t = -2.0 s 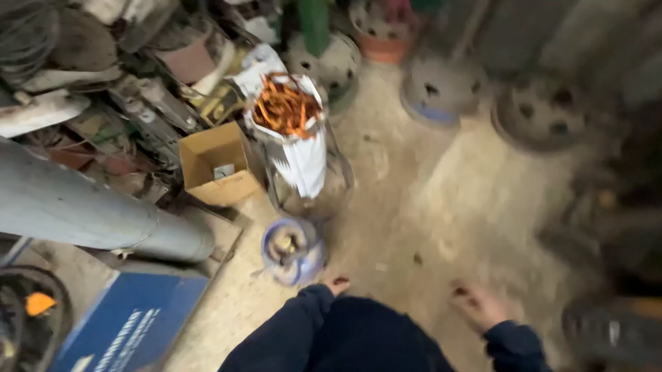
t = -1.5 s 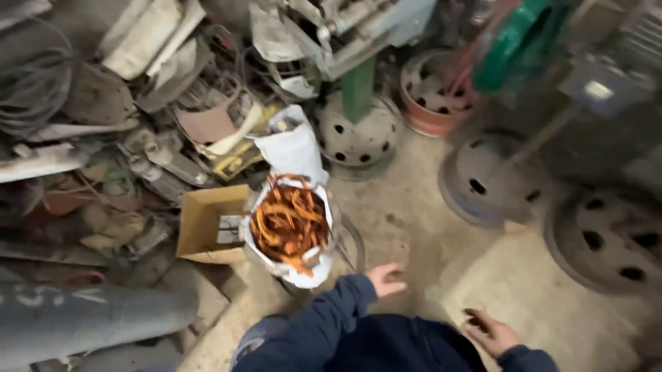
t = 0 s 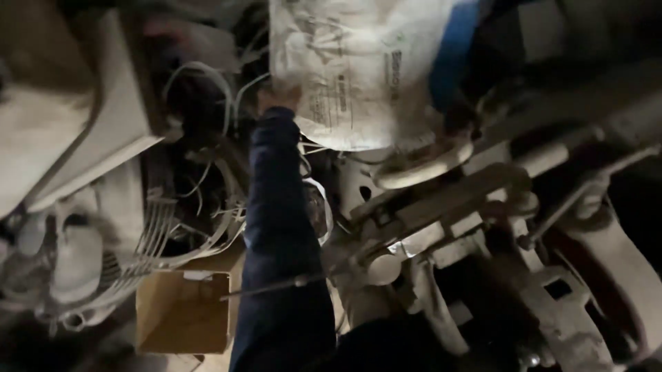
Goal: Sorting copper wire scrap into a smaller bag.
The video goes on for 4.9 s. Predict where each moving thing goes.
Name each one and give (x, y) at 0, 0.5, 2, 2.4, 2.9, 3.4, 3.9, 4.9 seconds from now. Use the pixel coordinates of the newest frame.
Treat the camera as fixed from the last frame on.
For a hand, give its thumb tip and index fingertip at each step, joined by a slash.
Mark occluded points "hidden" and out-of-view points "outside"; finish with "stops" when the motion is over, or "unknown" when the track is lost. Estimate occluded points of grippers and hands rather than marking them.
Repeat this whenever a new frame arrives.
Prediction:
white woven sack with blue logo: (372, 67) outside outside outside outside outside outside outside
left hand: (299, 86)/(272, 79) outside outside outside outside outside outside outside

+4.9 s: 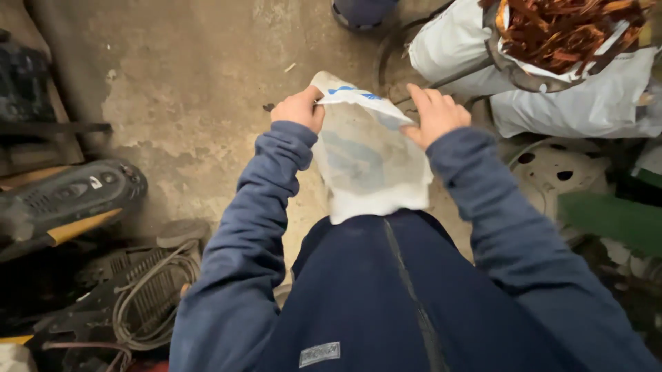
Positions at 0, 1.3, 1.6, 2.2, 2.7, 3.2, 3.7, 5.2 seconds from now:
white woven sack with blue logo: (367, 150) (404, 138) (421, 117) (438, 98) (444, 90) (437, 88) (423, 94) (438, 107)
bent copper wire bundle: hidden hidden hidden outside outside (427, 101) (418, 88) (420, 90)
left hand: (322, 104)/(320, 98) (378, 112)/(369, 109) (357, 85)/(348, 96) (398, 88)/(381, 102) (400, 78)/(386, 93) (402, 87)/(393, 102) (388, 82)/(378, 96) (389, 86)/(383, 102)
right hand: (404, 130)/(410, 99) (432, 140)/(453, 97) (477, 181)/(454, 156) outside (647, 13)/outside (505, 82)/(497, 67) (621, 63)/(629, 46) (595, 16)/outside

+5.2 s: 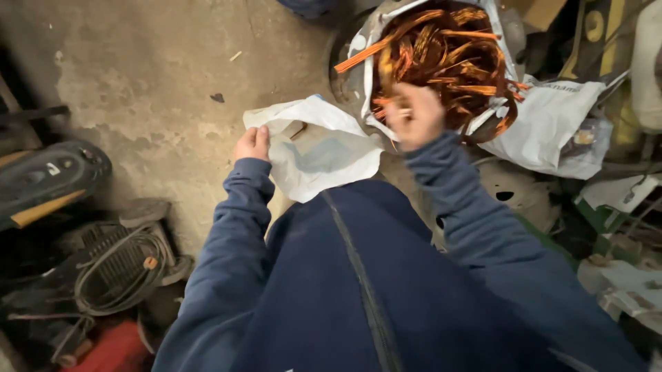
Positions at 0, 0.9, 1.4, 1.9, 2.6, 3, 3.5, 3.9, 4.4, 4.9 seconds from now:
white woven sack with blue logo: (316, 147) (272, 142) (280, 149) (270, 134) (280, 129) (292, 137) (282, 146) (285, 136) (280, 132) (271, 145)
short copper wire bundle: (391, 88) (269, 140) hidden hidden hidden hidden hidden hidden hidden hidden
curved copper wire strip: (507, 116) (507, 116) (507, 116) (507, 116) (254, 144) hidden hidden hidden hidden hidden
twisted copper wire bundle: hidden hidden hidden hidden hidden hidden (469, 84) (493, 112) (272, 140) hidden
left hand: (264, 127)/(264, 139) (229, 136)/(224, 143) (226, 135)/(221, 143) (221, 134)/(217, 149) (238, 140)/(237, 148) (221, 141)/(221, 147) (225, 138)/(221, 149) (227, 134)/(222, 145) (229, 138)/(227, 146) (215, 149)/(214, 155)
right hand: (389, 104)/(397, 85) (286, 185)/(294, 165) (303, 171)/(298, 159) (465, 141)/(492, 140) (274, 147)/(284, 138) (332, 169)/(346, 158) (460, 92)/(472, 89) (469, 155)/(502, 139) (289, 154)/(291, 127) unknown

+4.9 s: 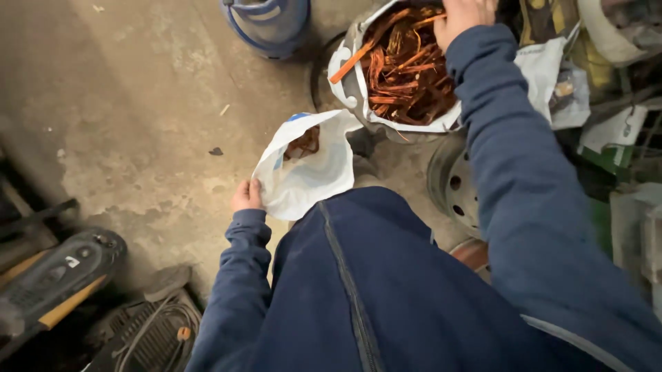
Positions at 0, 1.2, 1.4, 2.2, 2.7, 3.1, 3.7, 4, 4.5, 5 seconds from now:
white woven sack with blue logo: (305, 163) (314, 152) (319, 151) (315, 149) (312, 147) (313, 147) (313, 149) (303, 150) (306, 145) (308, 157)
long orange copper wire strip: (357, 57) (357, 57) (357, 57) (357, 57) (357, 57) (359, 28) (366, 95) (298, 153) hidden hidden
left hand: (256, 180)/(256, 186) (268, 167)/(266, 174) (268, 173)/(266, 182) (268, 163)/(268, 171) (266, 165)/(265, 174) (264, 167)/(262, 176) (265, 167)/(263, 173) (259, 166)/(258, 170) (245, 168)/(243, 173) (260, 176)/(244, 174)

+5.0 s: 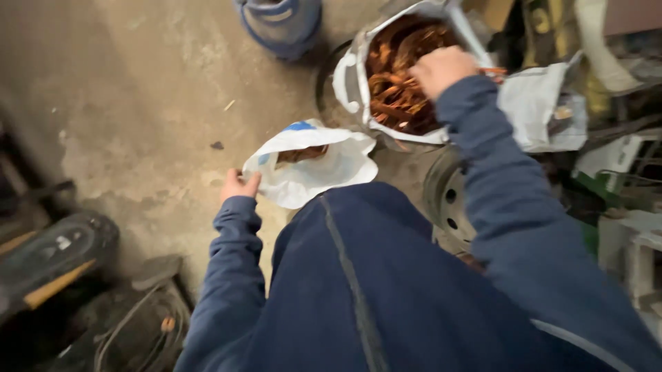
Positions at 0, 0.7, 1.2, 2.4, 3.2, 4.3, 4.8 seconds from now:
white woven sack with blue logo: (308, 162) (299, 163) (299, 156) (306, 157) (310, 153) (289, 151) (300, 141)
small copper wire coil: (419, 46) (285, 173) hidden hidden hidden hidden hidden
left hand: (259, 176)/(243, 173) (257, 176)/(250, 172) (234, 170)/(231, 177) (265, 147)/(256, 153) (255, 166)/(239, 157) (222, 162)/(216, 168) (268, 166)/(242, 141)
right hand: (417, 71)/(427, 71) (296, 179)/(297, 171) (409, 119)/(412, 108) (312, 181)/(310, 168) (363, 173)/(383, 173) (355, 169)/(362, 168) (325, 168)/(324, 137)

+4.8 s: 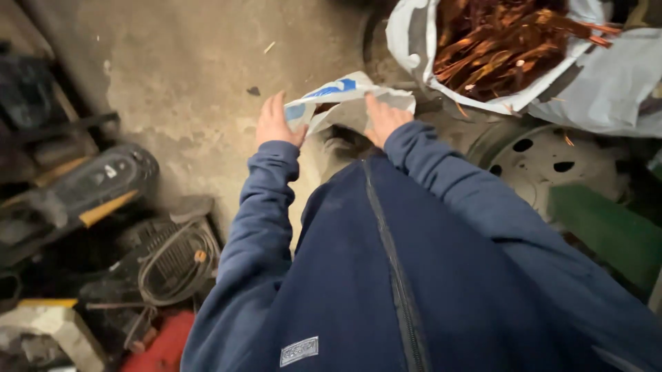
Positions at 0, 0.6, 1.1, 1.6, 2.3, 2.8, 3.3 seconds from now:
white woven sack with blue logo: (343, 101) (330, 112) (335, 115) (330, 110) (319, 114) (322, 117) (314, 111)
thin copper wire piece: hidden hidden hidden hidden (500, 74) (560, 36) hidden
left hand: (307, 126)/(283, 96) (330, 152)/(336, 138) (327, 154)/(323, 139) (329, 178)/(328, 178) (322, 159)/(319, 151) (338, 177)/(340, 161) (339, 169)/(345, 160)
right hand: (368, 134)/(370, 99) (362, 146)/(367, 140) (357, 128)/(351, 115) (358, 91)/(347, 50) (498, 79)/(509, 64) (563, 54)/(571, 54) (345, 113)/(344, 86)

